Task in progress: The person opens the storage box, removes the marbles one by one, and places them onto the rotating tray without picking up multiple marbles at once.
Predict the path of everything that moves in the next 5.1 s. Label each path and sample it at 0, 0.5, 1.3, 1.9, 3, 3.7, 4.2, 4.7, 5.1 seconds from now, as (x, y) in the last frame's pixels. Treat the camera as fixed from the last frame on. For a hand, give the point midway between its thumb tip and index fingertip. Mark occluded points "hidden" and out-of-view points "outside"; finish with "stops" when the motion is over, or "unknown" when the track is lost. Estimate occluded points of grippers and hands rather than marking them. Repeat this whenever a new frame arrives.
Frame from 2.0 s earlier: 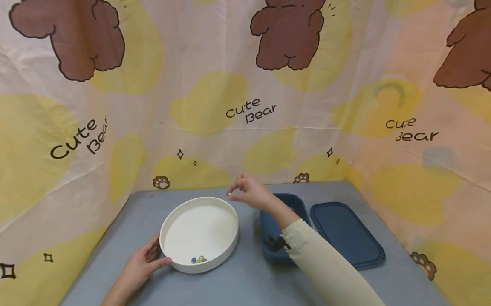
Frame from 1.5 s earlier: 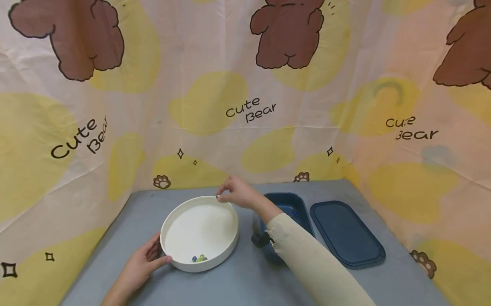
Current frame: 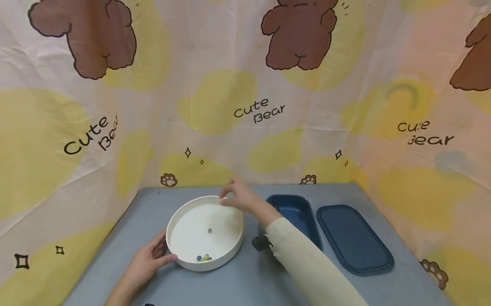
gray-green glass marble: hidden hidden hidden hidden hidden hidden hidden (302, 218) (304, 209)
right hand: (217, 201) (243, 192) (291, 199) (299, 213) (299, 218) (299, 221) (300, 224) (299, 217) (301, 211)

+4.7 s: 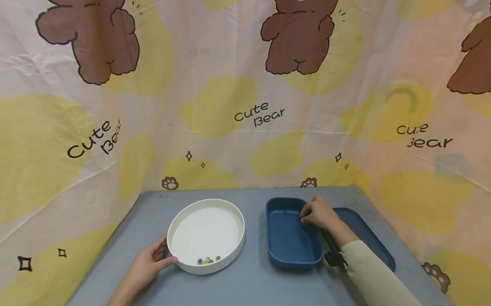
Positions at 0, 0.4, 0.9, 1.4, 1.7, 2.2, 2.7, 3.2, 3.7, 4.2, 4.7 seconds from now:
gray-green glass marble: (302, 221) (305, 211) (300, 206) (284, 201) (272, 197) (246, 196) (225, 199) (209, 207) (203, 209) (203, 213) (203, 250)
right hand: (299, 220) (301, 213) (297, 207) (281, 202) (270, 197) (245, 199) (225, 200) (209, 208) (205, 212) stops

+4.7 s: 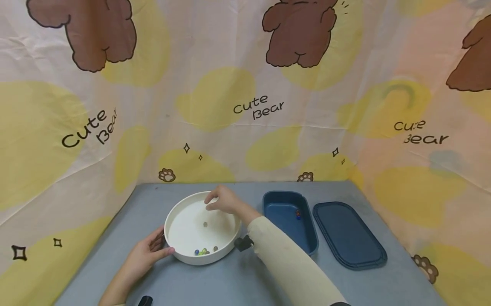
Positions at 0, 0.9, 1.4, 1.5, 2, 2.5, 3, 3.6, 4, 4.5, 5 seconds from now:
right hand: (203, 206) (248, 193) (274, 200) (279, 202) (292, 207) (295, 214) (295, 216) (295, 217) (296, 218) (297, 220) (298, 222)

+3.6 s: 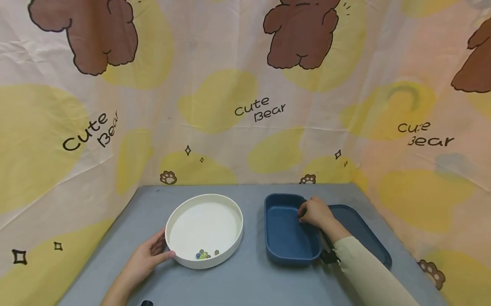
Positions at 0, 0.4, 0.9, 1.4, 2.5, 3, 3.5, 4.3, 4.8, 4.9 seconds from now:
blue glass marble: hidden hidden hidden (302, 227) (307, 207) (297, 200) (272, 201) (230, 208) (217, 216) (215, 217)
right hand: (297, 220) (298, 221) (299, 224) (300, 225) (303, 208) (293, 200) (267, 199) (232, 204) (217, 210) (215, 211)

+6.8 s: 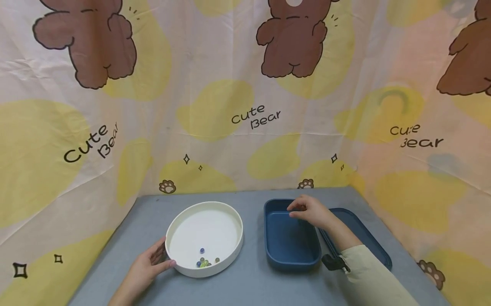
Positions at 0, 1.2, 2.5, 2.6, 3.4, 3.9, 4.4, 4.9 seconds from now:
gray-green glass marble: hidden hidden (296, 226) (296, 225) (297, 207) (280, 199) (257, 199) (238, 201)
right hand: (286, 213) (294, 222) (294, 226) (294, 224) (294, 209) (278, 202) (255, 201) (236, 205)

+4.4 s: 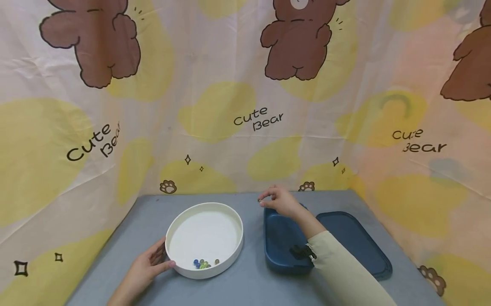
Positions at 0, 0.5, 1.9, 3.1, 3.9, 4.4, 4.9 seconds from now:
gray-green glass marble: (260, 201) (241, 203) (203, 215) (199, 254) stops
right hand: (256, 203) (237, 206) (200, 216) (261, 192) (296, 204) (298, 214) (294, 218)

